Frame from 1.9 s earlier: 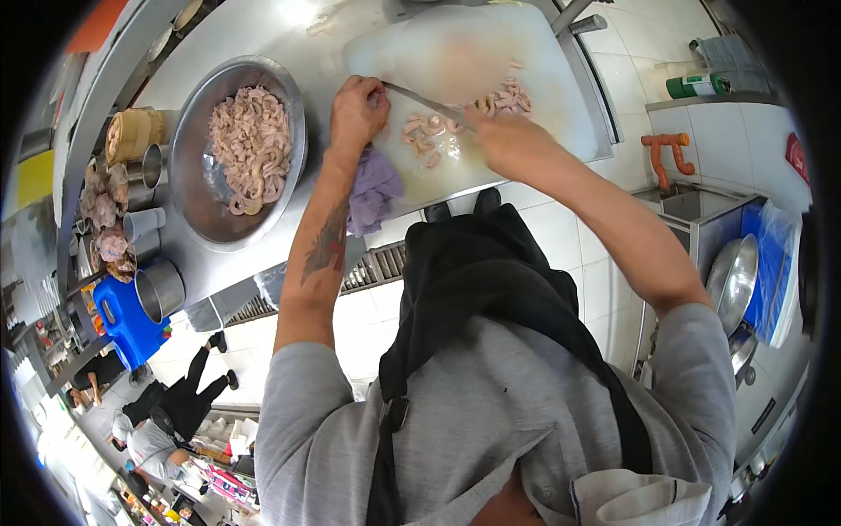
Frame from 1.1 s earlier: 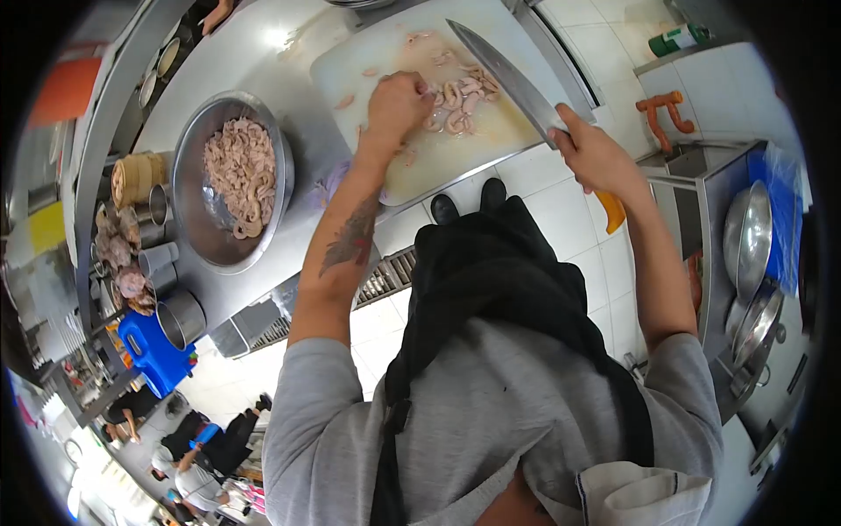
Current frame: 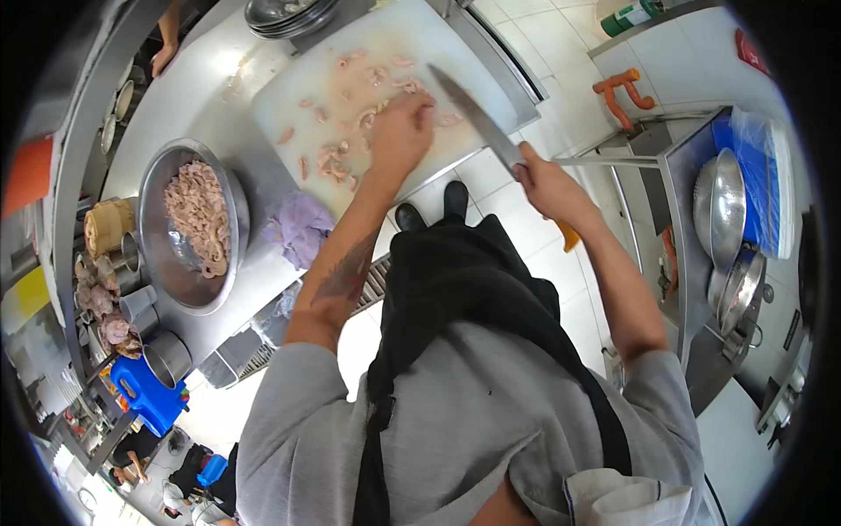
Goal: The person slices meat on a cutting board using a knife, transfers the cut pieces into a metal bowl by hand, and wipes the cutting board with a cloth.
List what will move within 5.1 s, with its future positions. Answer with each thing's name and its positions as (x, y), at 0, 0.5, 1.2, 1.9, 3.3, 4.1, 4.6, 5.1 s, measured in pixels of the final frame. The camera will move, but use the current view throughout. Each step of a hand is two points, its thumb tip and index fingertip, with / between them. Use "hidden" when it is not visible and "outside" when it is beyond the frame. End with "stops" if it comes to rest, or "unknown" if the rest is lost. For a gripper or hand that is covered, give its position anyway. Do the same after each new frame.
large knife with yellow handle: (501, 145) (509, 190) (485, 164) (512, 179) (494, 149) (481, 189) (443, 171) (486, 195)
batch of pale meat slices: (368, 121) (403, 101) (391, 112) (404, 101) (387, 111) (387, 117) (385, 111) (390, 103)
left hand: (434, 117)/(436, 107) (403, 98)/(392, 92) (434, 146)/(432, 140) (395, 114)/(381, 107) (370, 127)/(365, 120) (389, 162)/(388, 151) (388, 158)/(388, 147) (381, 126)/(378, 117)
right hand: (518, 164)/(524, 159) (531, 219)/(536, 213) (513, 190)/(512, 178) (535, 207)/(542, 201) (516, 178)/(519, 169) (514, 215)/(517, 202) (473, 195)/(473, 184) (518, 223)/(520, 209)

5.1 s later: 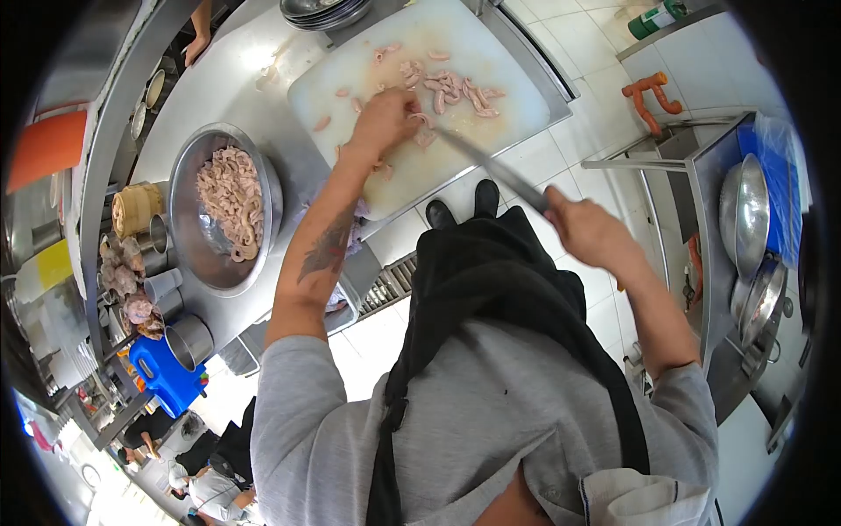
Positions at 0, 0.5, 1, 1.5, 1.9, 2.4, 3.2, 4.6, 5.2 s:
large knife with yellow handle: (520, 187) (513, 178) (501, 193) (528, 131) (478, 141) (455, 171) (267, 210) (425, 134) (375, 140)
batch of pale meat slices: (427, 95) (417, 106) (412, 112) (411, 109) (417, 108) (420, 118) (218, 191) hidden hidden
left hand: (418, 117)/(415, 108) (425, 150)/(423, 142) (425, 155)/(424, 146) (377, 149)/(364, 127) (417, 138)/(377, 117) (452, 137)/(422, 96) (189, 172)/(185, 173) (406, 66)/(400, 57) (228, 220)/(218, 221)
right hand: (551, 215)/(553, 202) (542, 210)/(544, 198) (539, 221)/(533, 205) (555, 162)/(551, 140) (502, 179)/(500, 151) (459, 194)/(460, 178) (287, 235)/(293, 217) (425, 156)/(430, 156) (393, 165)/(402, 151)

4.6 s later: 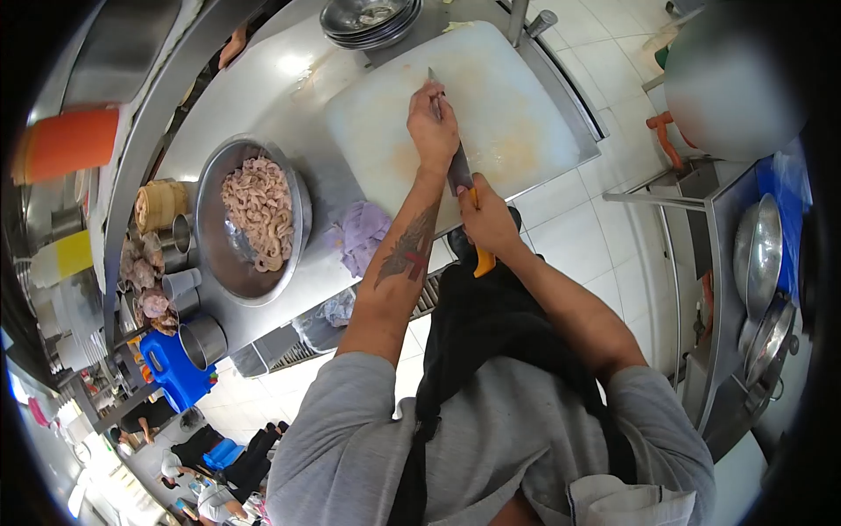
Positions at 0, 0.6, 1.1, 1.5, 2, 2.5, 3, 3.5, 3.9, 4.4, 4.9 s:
large knife with yellow handle: (459, 167) (411, 172) (500, 161) (535, 175) (590, 192) (574, 153) (576, 157) (526, 112) (560, 148) (508, 108) (543, 144)
pale pink meat portion: hidden (260, 244) (200, 261) (192, 228) (498, 105) (504, 126) (503, 118) (507, 116) (505, 121) stops
left hand: (445, 97)/(439, 88) (256, 231)/(245, 231) (198, 261)/(194, 242) (109, 200)/(106, 165) (501, 111)/(497, 85) (522, 143)/(516, 115) (513, 118)/(511, 108) (513, 120)/(512, 108) (506, 121)/(504, 109) (504, 123)/(505, 115) (498, 124)/(496, 112)
right hand: (457, 190)/(462, 189) (428, 199)/(436, 185) (507, 185)/(511, 181) (543, 195)/(545, 199) (591, 218)/(591, 224) (586, 183)/(593, 179) (607, 194)/(607, 182) (547, 129)/(546, 123) (587, 173)/(589, 166) (525, 126)/(529, 120) (564, 164)/(569, 158)

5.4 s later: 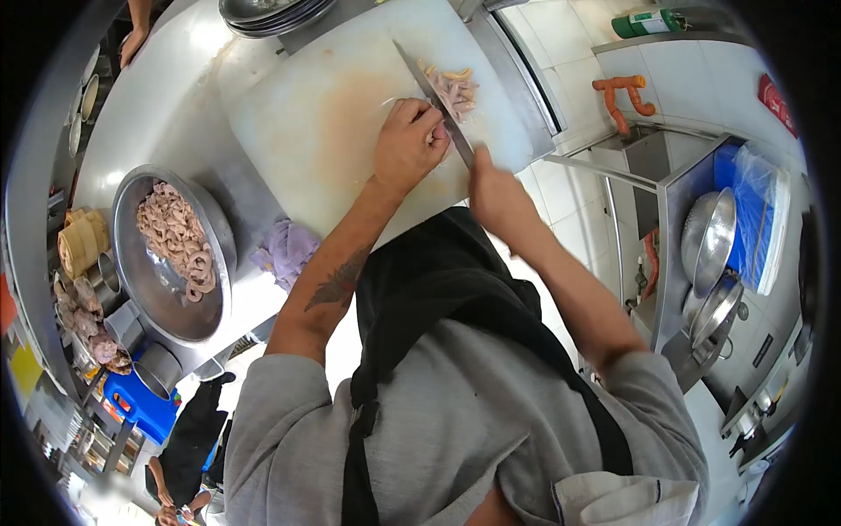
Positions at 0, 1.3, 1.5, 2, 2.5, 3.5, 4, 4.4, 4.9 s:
large knife with yellow handle: (459, 139) (448, 121) (495, 141) (496, 200) (427, 131) (432, 149) (481, 209) (431, 168) (436, 197)
pale pink meat portion: (447, 108) (438, 129) (437, 136) (443, 116) (438, 114) (432, 113) (435, 117) (432, 118) (428, 117)
left hand: (439, 131)/(439, 122) (429, 148)/(427, 131) (430, 160)/(420, 126) (427, 146)/(427, 139) (423, 147)/(421, 143) (417, 154)/(415, 150) (406, 164)/(406, 154) (407, 169)/(403, 162) (390, 182)/(384, 175)
right hand: (480, 174)/(480, 159) (463, 139)/(468, 130) (509, 162)/(514, 161) (528, 237)/(527, 220) (453, 158)/(453, 143) (467, 181)/(460, 162) (518, 252)/(514, 225) (460, 190)/(458, 174) (475, 228)/(465, 206)

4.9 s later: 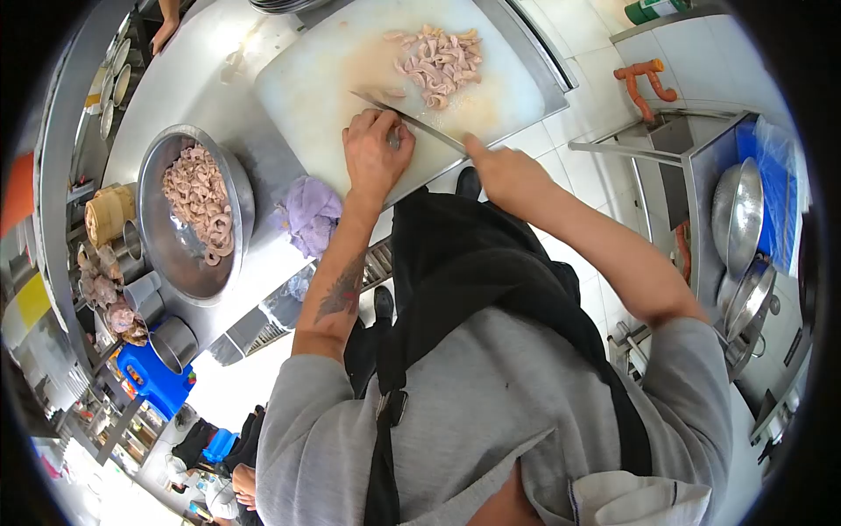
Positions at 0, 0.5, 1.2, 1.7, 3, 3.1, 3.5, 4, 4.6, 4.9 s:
large knife with yellow handle: (447, 139) (546, 99) (466, 162) (421, 162) (385, 192) (368, 179) (513, 67) (533, 147) (411, 162) (215, 229)
pale pink meat portion: (435, 68) (441, 65) (435, 70) (435, 72) (410, 81) (410, 82) (419, 76) (418, 93) (403, 94) (154, 210)
left hand: (403, 131)/(396, 124) (398, 80)/(394, 69) (381, 158)/(370, 149) (372, 159)/(368, 151) (333, 171)/(329, 164) (329, 173)/(326, 164) (366, 139)/(359, 128) (408, 59)/(406, 31) (425, 93)/(420, 84) (143, 181)/(136, 169)
right hand: (488, 169)/(477, 148) (563, 118)/(565, 108) (505, 191)/(497, 170) (452, 177)/(446, 160) (423, 226)/(418, 206) (401, 201)/(397, 182) (535, 109)/(528, 82) (539, 168)/(531, 169) (407, 191)/(413, 192) (229, 253)/(240, 239)

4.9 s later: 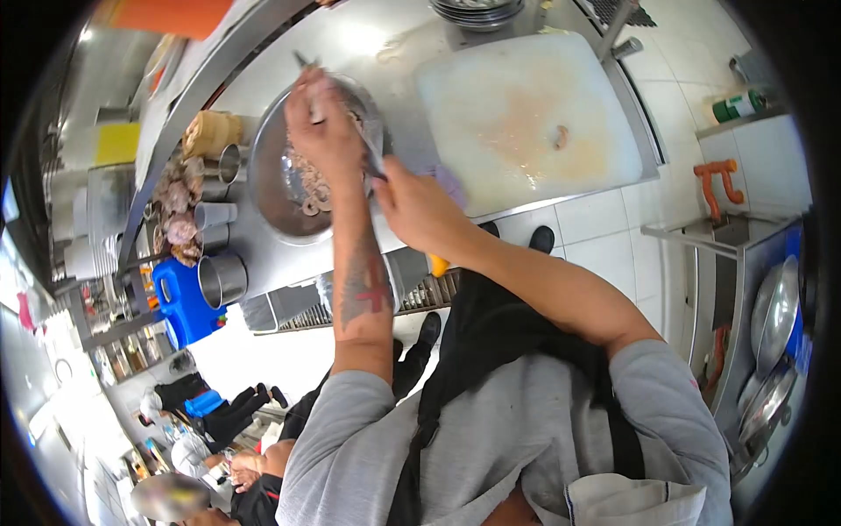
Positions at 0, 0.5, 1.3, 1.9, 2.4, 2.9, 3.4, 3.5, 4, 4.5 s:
large knife with yellow handle: (373, 158) (516, 127) (545, 208) (636, 190) (618, 183) (587, 156) (599, 177) (589, 171) (586, 171) (661, 223)
long pale meat strip: hidden hidden hidden hidden hidden (318, 204) (328, 197) (331, 195) (262, 130) (595, 119)
left hand: (333, 82)/(329, 70) (300, 80)/(305, 89) (493, 166)/(496, 156) (567, 142)/(561, 126) (317, 117)/(312, 120) (470, 133)/(478, 115) (333, 201)/(325, 187) (340, 200)/(331, 188) (262, 114)/(258, 103) (584, 118)/(581, 105)
right hand: (379, 182)/(389, 178) (520, 147)/(520, 152) (569, 244)/(571, 234) (639, 216)/(639, 210) (622, 208)/(620, 200) (590, 184)/(600, 168) (599, 201)/(606, 188) (588, 196)/(598, 183) (586, 193)/(590, 181) (657, 245)/(656, 246)

